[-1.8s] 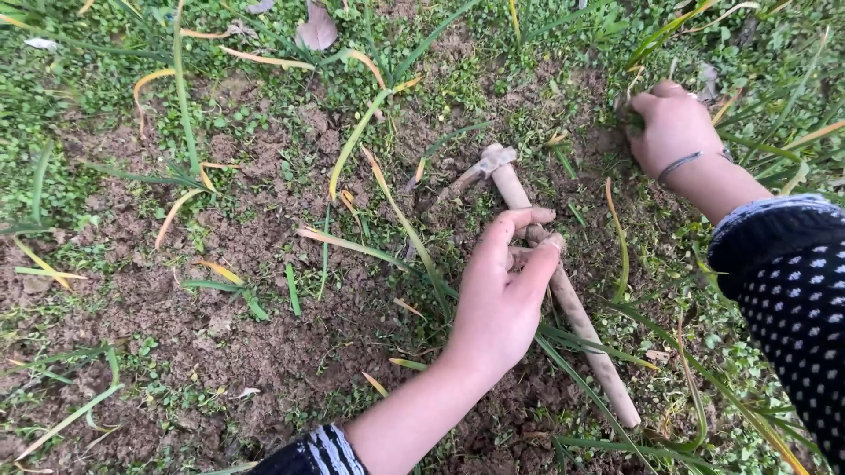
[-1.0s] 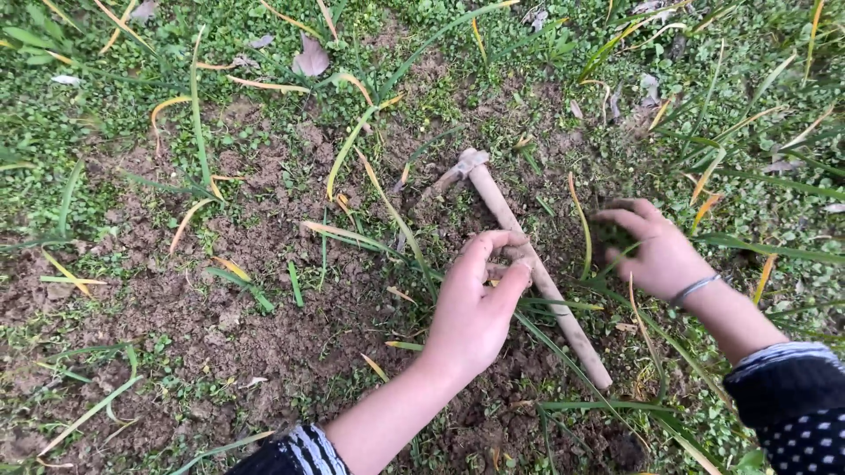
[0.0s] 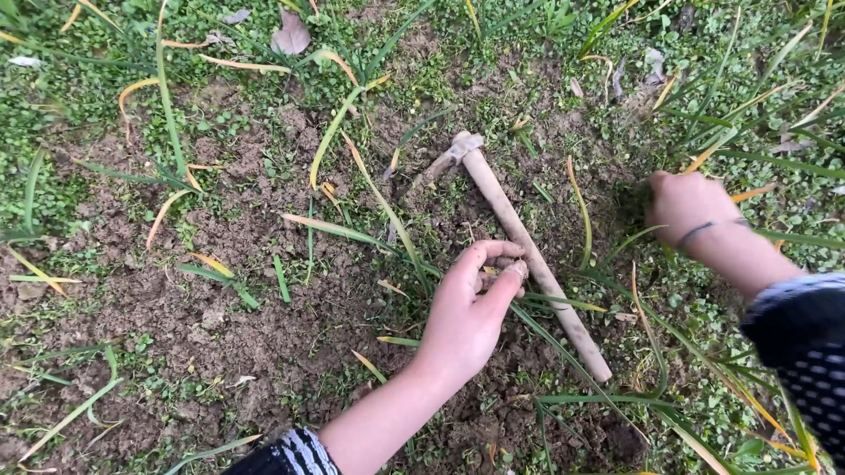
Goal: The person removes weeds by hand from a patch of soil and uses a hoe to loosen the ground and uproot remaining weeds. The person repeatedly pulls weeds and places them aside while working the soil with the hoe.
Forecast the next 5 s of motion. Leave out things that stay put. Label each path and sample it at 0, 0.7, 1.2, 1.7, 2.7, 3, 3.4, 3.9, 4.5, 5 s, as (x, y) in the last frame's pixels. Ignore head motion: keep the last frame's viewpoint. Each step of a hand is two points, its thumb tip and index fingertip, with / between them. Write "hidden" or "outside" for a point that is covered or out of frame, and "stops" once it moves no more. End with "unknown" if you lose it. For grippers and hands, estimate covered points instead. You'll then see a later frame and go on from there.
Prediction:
handful of green weeds: (647, 201) (644, 270) (807, 390) outside outside outside stops
left hand: (521, 269)/(526, 255) (548, 280)/(552, 264) (697, 346)/(717, 336) outside outside outside outside outside outside outside
right hand: (655, 202)/(656, 209) (639, 269)/(639, 255) (761, 368)/(755, 372) outside outside outside outside outside outside outside

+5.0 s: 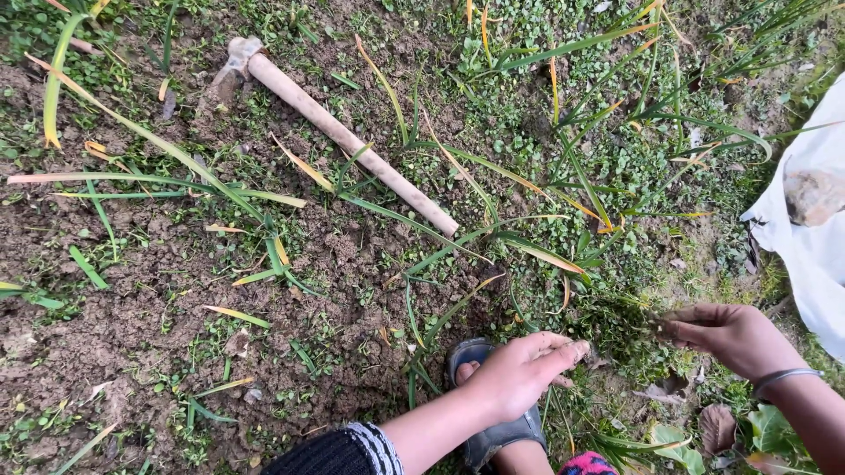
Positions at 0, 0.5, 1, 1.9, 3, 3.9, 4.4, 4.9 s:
small hoe with wooden handle: (330, 125) (330, 125) (330, 125) (346, 128) (318, 17) (303, 19) outside (299, 29)
left hand: (581, 347)/(581, 351) (586, 350)/(582, 354) (518, 290)/(527, 287) (266, 193)/(278, 167) (277, 219)/(252, 169) (259, 195)/(233, 158) (264, 186)/(239, 147) (278, 182)/(249, 137)
right hand: (670, 327)/(665, 326) (696, 317)/(667, 314) (725, 264)/(712, 220) (359, 157)/(379, 145) (334, 42)/(354, 73) (321, 35)/(333, 79) (324, 27)/(325, 72) (319, 51)/(342, 88)

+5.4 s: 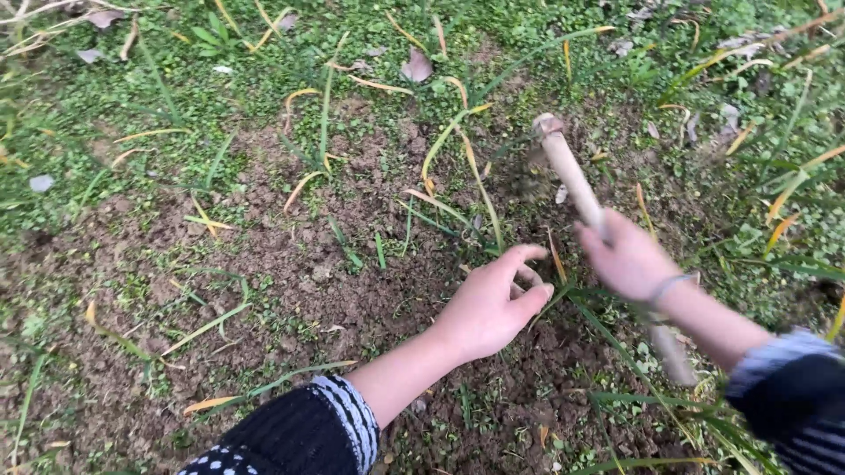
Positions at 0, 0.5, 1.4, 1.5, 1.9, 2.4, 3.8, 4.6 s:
small hoe with wooden handle: (594, 222) (619, 232) (598, 230) (599, 217) (576, 203) (583, 157) stops
small clump of weeds with soil: hidden hidden hidden hidden hidden (530, 178) (529, 214) outside
left hand: (549, 289)/(543, 254) (503, 274)/(481, 256) (485, 342)/(480, 283) (476, 343)/(477, 286) (447, 335)/(445, 278) (453, 329)/(444, 285) (506, 225)/(505, 208) outside/(813, 469)
right hand: (573, 243)/(585, 246) (604, 237)/(617, 259) (584, 212)/(602, 243) (582, 198)/(604, 222) (528, 221)/(520, 195) (522, 189)/(520, 183) (565, 208)/(546, 199) outside

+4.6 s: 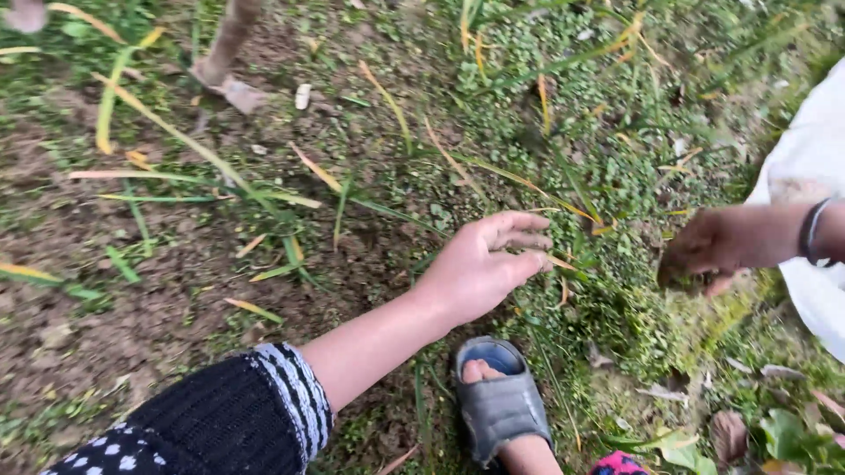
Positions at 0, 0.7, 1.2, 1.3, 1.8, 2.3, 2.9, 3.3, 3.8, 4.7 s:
small hoe with wooden handle: (231, 40) (231, 40) (207, 10) (123, 18) (236, 121) outside outside outside outside (245, 20)
left hand: (545, 261)/(553, 227) (508, 283)/(517, 249) (304, 272)/(321, 242) (252, 280)/(270, 251) (222, 252)/(208, 196) (237, 242)/(227, 196) (187, 314)/(186, 270) (224, 319)/(226, 276) (244, 321)/(252, 287) (233, 327)/(245, 300)
right hand: (673, 278)/(658, 287) (668, 266)/(657, 272) (324, 29)/outside (212, 10)/outside (229, 119)/(280, 153) (404, 39)/(397, 62) outside/(338, 42) outside/(339, 18) outside (287, 43)/(304, 77)

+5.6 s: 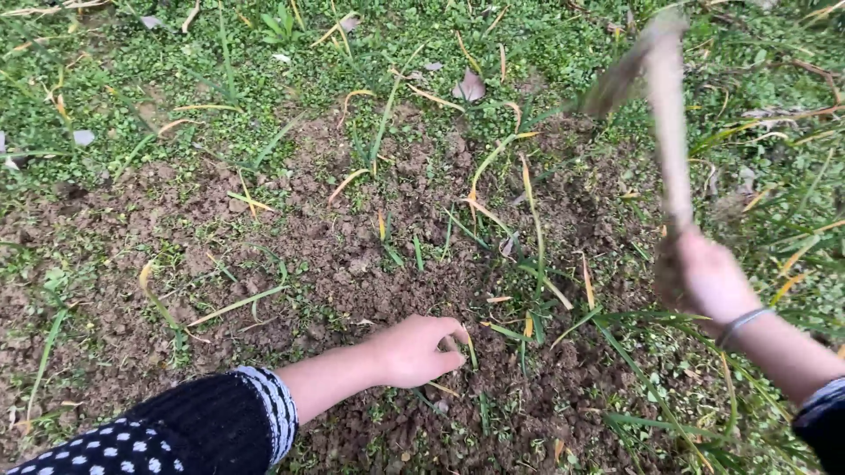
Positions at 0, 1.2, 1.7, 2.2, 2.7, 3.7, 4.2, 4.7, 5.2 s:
small hoe with wooden handle: (673, 172) (660, 242) (741, 175) (769, 113) (751, 123) (809, 173) (834, 194) (813, 279) (766, 336)
left hand: (461, 358)/(469, 344) (453, 348)/(453, 345) (469, 379)/(469, 374) (461, 376)/(465, 371) (455, 376)/(459, 376) (458, 388)/(462, 384) (456, 412)/(460, 407) (485, 385)/(490, 383) (500, 359)/(507, 357)
right hand: (673, 219)/(658, 257) (683, 257)/(664, 272) (724, 197)/(717, 201) (766, 116)/(771, 157) (746, 119)/(745, 156) unknown

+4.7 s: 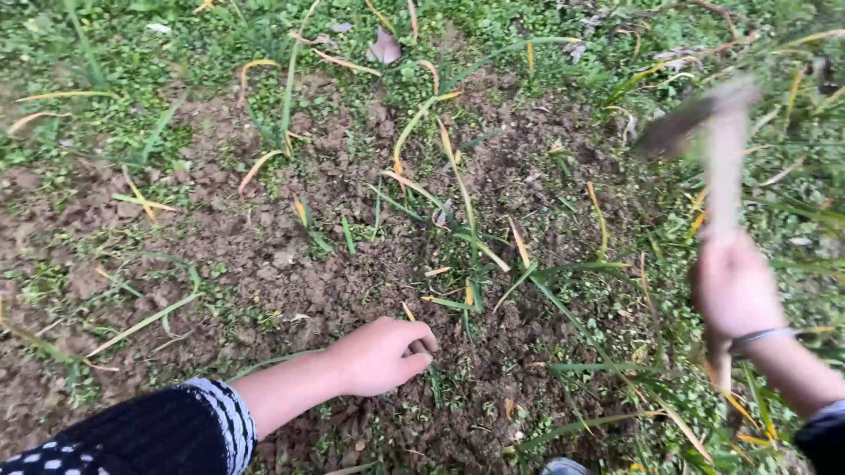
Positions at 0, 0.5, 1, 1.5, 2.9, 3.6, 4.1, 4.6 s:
small hoe with wooden handle: (722, 211) (686, 270) (721, 255) (750, 258) (797, 305) (749, 274) (689, 253) (746, 239)
left hand: (431, 360)/(437, 356) (444, 331)/(451, 328) (448, 340)/(456, 337) (498, 297)/(508, 283) (558, 370)/(545, 338) (667, 220)/(640, 230) (609, 198)/(598, 194) (551, 205)/(555, 162)
right hand: (713, 229)/(705, 265) (691, 265)/(686, 303) (683, 225)/(688, 250) (715, 224)/(724, 249) (764, 289)/(775, 311) (723, 284)/(727, 322) (670, 275)/(677, 304) (714, 246)/(728, 279)

